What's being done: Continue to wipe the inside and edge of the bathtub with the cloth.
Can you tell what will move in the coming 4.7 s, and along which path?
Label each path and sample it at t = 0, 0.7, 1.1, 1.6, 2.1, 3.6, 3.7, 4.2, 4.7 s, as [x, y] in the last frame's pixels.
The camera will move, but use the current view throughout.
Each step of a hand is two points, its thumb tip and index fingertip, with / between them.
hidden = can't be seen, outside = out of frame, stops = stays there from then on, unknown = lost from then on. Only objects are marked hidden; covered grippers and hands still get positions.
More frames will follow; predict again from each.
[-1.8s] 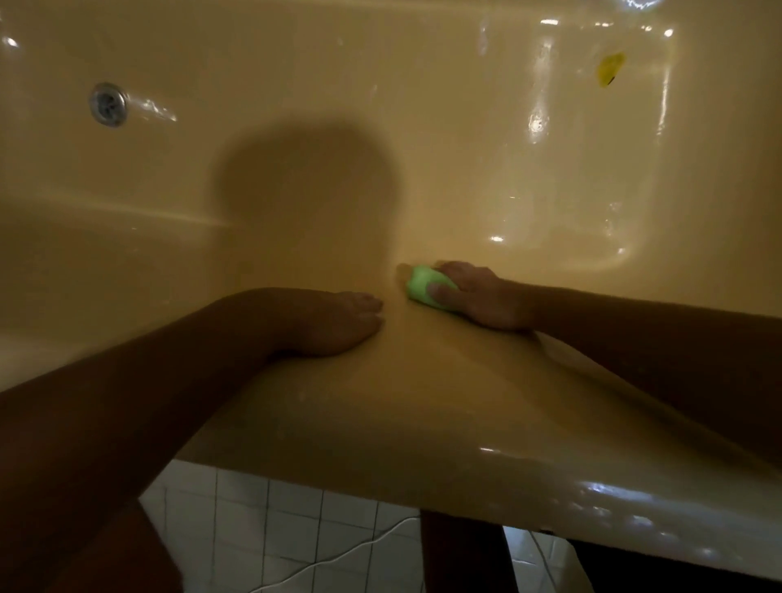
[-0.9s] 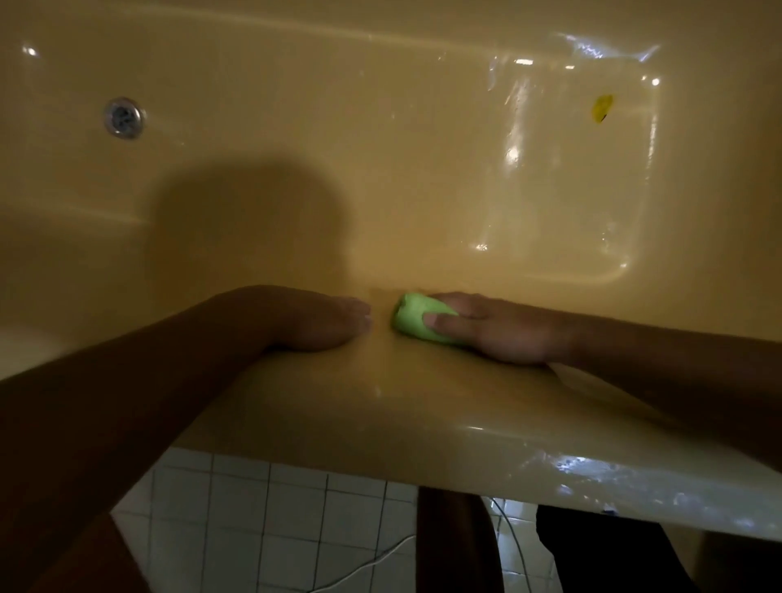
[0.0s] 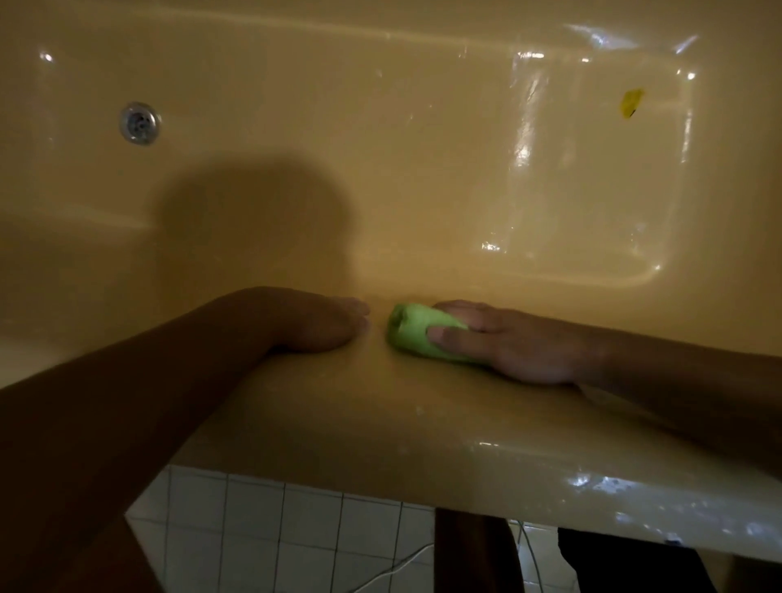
green cleaning cloth: [423, 331] [367, 378] [397, 306] [349, 354] [386, 281] [98, 333] [162, 307] [167, 296] [265, 259]
left hand: [362, 314]/[360, 305] [335, 327]/[333, 334] [323, 320]/[328, 319] [316, 315]/[318, 317] [306, 306]/[309, 299] [97, 309]/[138, 302] [64, 304]/[127, 298] [29, 312]/[62, 331] [7, 312]/[43, 326]
right hand: [432, 332]/[415, 332] [378, 393]/[349, 351] [389, 305]/[383, 312] [355, 347]/[330, 334] [379, 283]/[393, 267] [91, 332]/[98, 315] [135, 300]/[164, 296] [145, 288]/[174, 274] [247, 261]/[274, 248]

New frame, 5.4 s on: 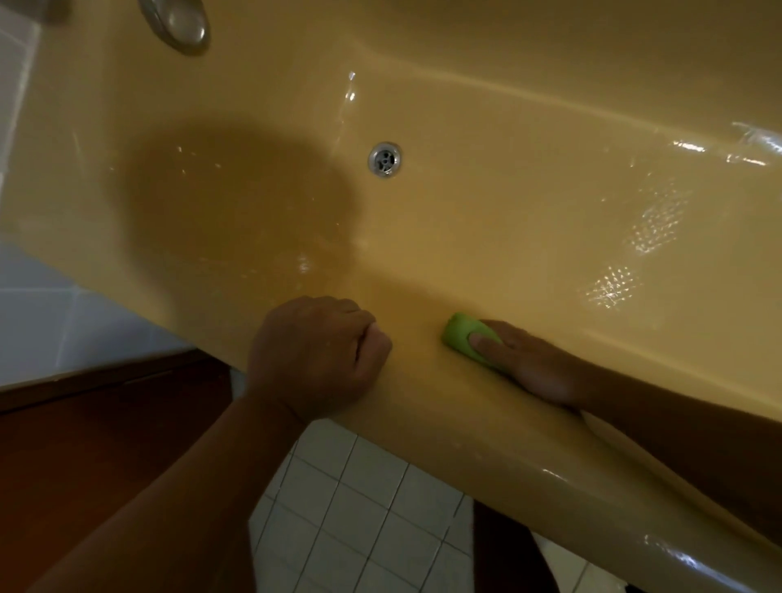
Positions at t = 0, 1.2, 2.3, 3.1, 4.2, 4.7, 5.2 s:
green cleaning cloth: [468, 337] [381, 298] [349, 306] [314, 285] [266, 282] [328, 261] [332, 261]
left hand: [372, 314]/[356, 343] [307, 308]/[311, 306] [254, 279]/[267, 289] [228, 263]/[239, 277] [211, 250]/[217, 275] [201, 250]/[210, 270] [190, 240]/[201, 259]
right hand: [472, 334]/[460, 324] [378, 290]/[375, 283] [350, 300]/[345, 286] [308, 276]/[315, 270] [263, 279]/[264, 262] [317, 254]/[330, 252] [329, 263]/[331, 256]

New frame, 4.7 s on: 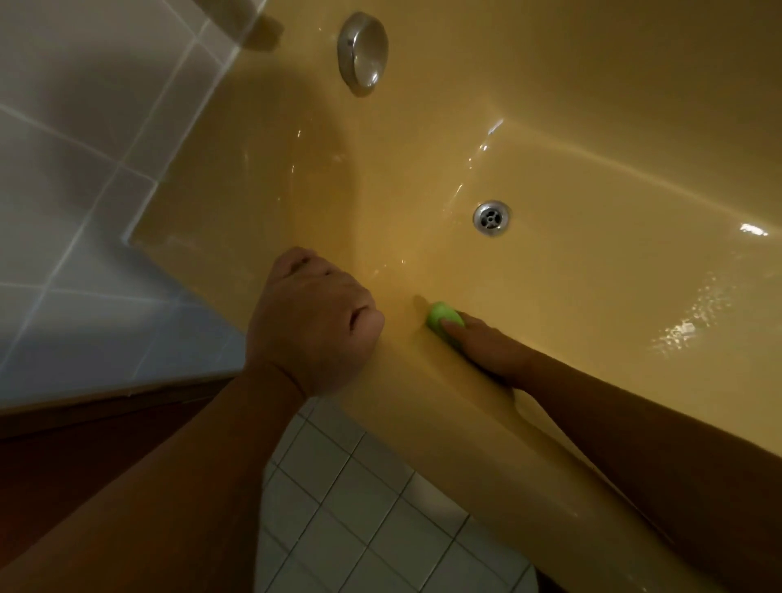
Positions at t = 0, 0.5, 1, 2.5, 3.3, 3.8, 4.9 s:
green cleaning cloth: [444, 320] [447, 321] [385, 307] [383, 306] [321, 228] [403, 230] [372, 166]
left hand: [360, 303]/[354, 322] [351, 289]/[347, 308] [334, 270]/[341, 277] [308, 236]/[322, 233] [291, 181]/[320, 149] [296, 124]/[331, 97] [323, 94]/[344, 30]
right hand: [440, 313]/[440, 308] [448, 324]/[442, 314] [396, 300]/[377, 283] [387, 297]/[384, 288] [315, 222]/[320, 202] [392, 223]/[417, 226] [366, 153]/[390, 158]

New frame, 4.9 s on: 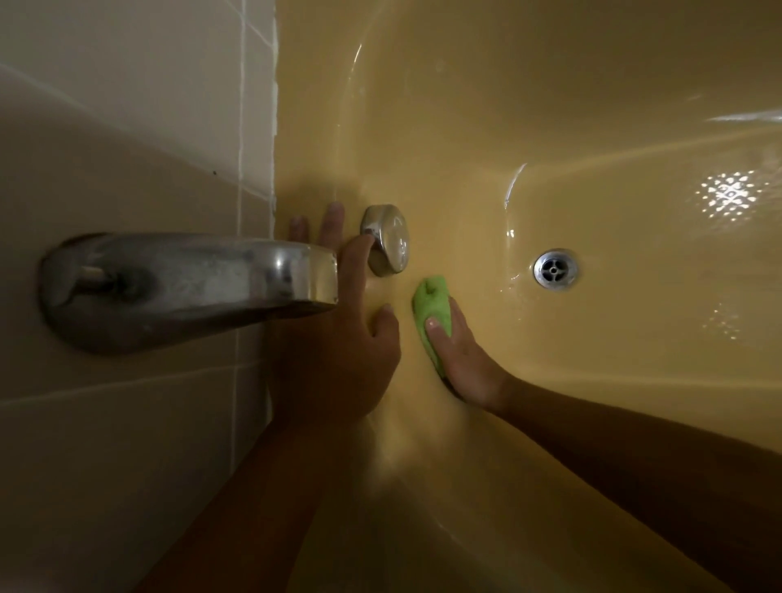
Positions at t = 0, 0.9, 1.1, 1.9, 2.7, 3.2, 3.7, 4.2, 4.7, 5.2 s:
green cleaning cloth: [431, 315] [468, 284] [492, 255] [506, 261] [458, 157] [464, 129] [488, 17] outside hidden hidden
left hand: [375, 310]/[362, 238] [389, 236]/[378, 193] [385, 233]/[381, 193] [392, 208]/[379, 164] [389, 189]/[358, 98] [381, 191]/[364, 92] [379, 188]/[365, 89] outside unknown
right hand: [427, 314]/[437, 290] [464, 292]/[481, 269] [478, 259]/[503, 245] [494, 271]/[519, 249] [447, 162]/[479, 136] [453, 99]/[486, 123] [487, 2]/outside outside unknown

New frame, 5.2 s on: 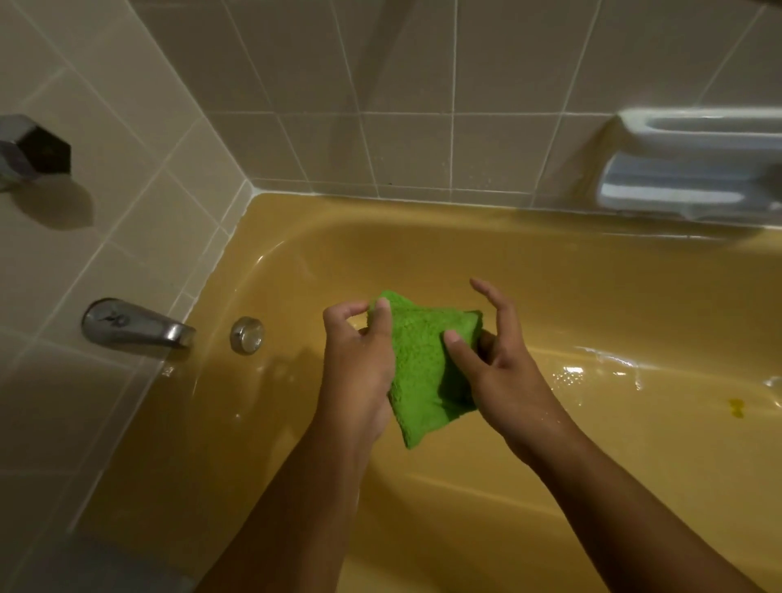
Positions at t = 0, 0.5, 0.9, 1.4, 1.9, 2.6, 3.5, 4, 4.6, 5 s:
green cleaning cloth: [428, 364] [399, 320] [359, 280] [345, 251] [362, 250] [382, 248] [411, 281] [431, 259] [447, 279] [469, 238]
left hand: [380, 288]/[369, 296] [387, 323]/[381, 301] [345, 279]/[332, 270] [326, 253]/[314, 251] [357, 252]/[334, 256] [371, 250]/[351, 251] [402, 282]/[387, 281] [427, 258]/[401, 258] [437, 281]/[419, 281] [466, 240]/[442, 234]
right hand: [450, 329]/[470, 277] [404, 321]/[405, 292] [361, 282]/[374, 282] [397, 228]/[376, 207] [395, 224]/[371, 205] [417, 223]/[390, 208] [428, 224]/[401, 208] [460, 227]/[433, 210] [474, 228]/[443, 212] [506, 228]/[478, 214]

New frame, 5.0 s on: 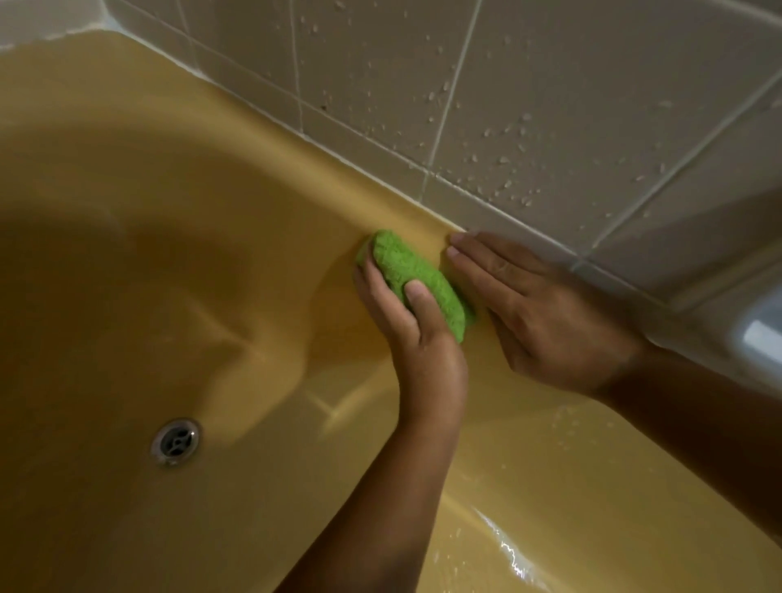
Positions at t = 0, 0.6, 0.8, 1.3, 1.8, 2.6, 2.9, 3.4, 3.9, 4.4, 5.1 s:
green cleaning cloth: [418, 281] [397, 398] [461, 357] [495, 341] [440, 427] [569, 428] [502, 481] [679, 446] [539, 497] [696, 508] [602, 571]
left hand: [412, 281]/[372, 247] [386, 393]/[361, 379] [444, 348]/[409, 329] [489, 333]/[433, 298] [435, 425]/[404, 405] [572, 427]/[509, 388] [498, 475]/[462, 456] [690, 450]/[607, 403] [533, 500]/[496, 477] [695, 501]/[638, 455] [605, 570]/[568, 542]
right hand: [495, 298]/[457, 244] [527, 321]/[496, 271] [562, 347]/[531, 291] [564, 353]/[525, 288] [576, 367]/[564, 306] [702, 437]/[688, 380] [689, 449]/[684, 379] [778, 488]/[766, 426] [763, 485]/[759, 424] outside outside

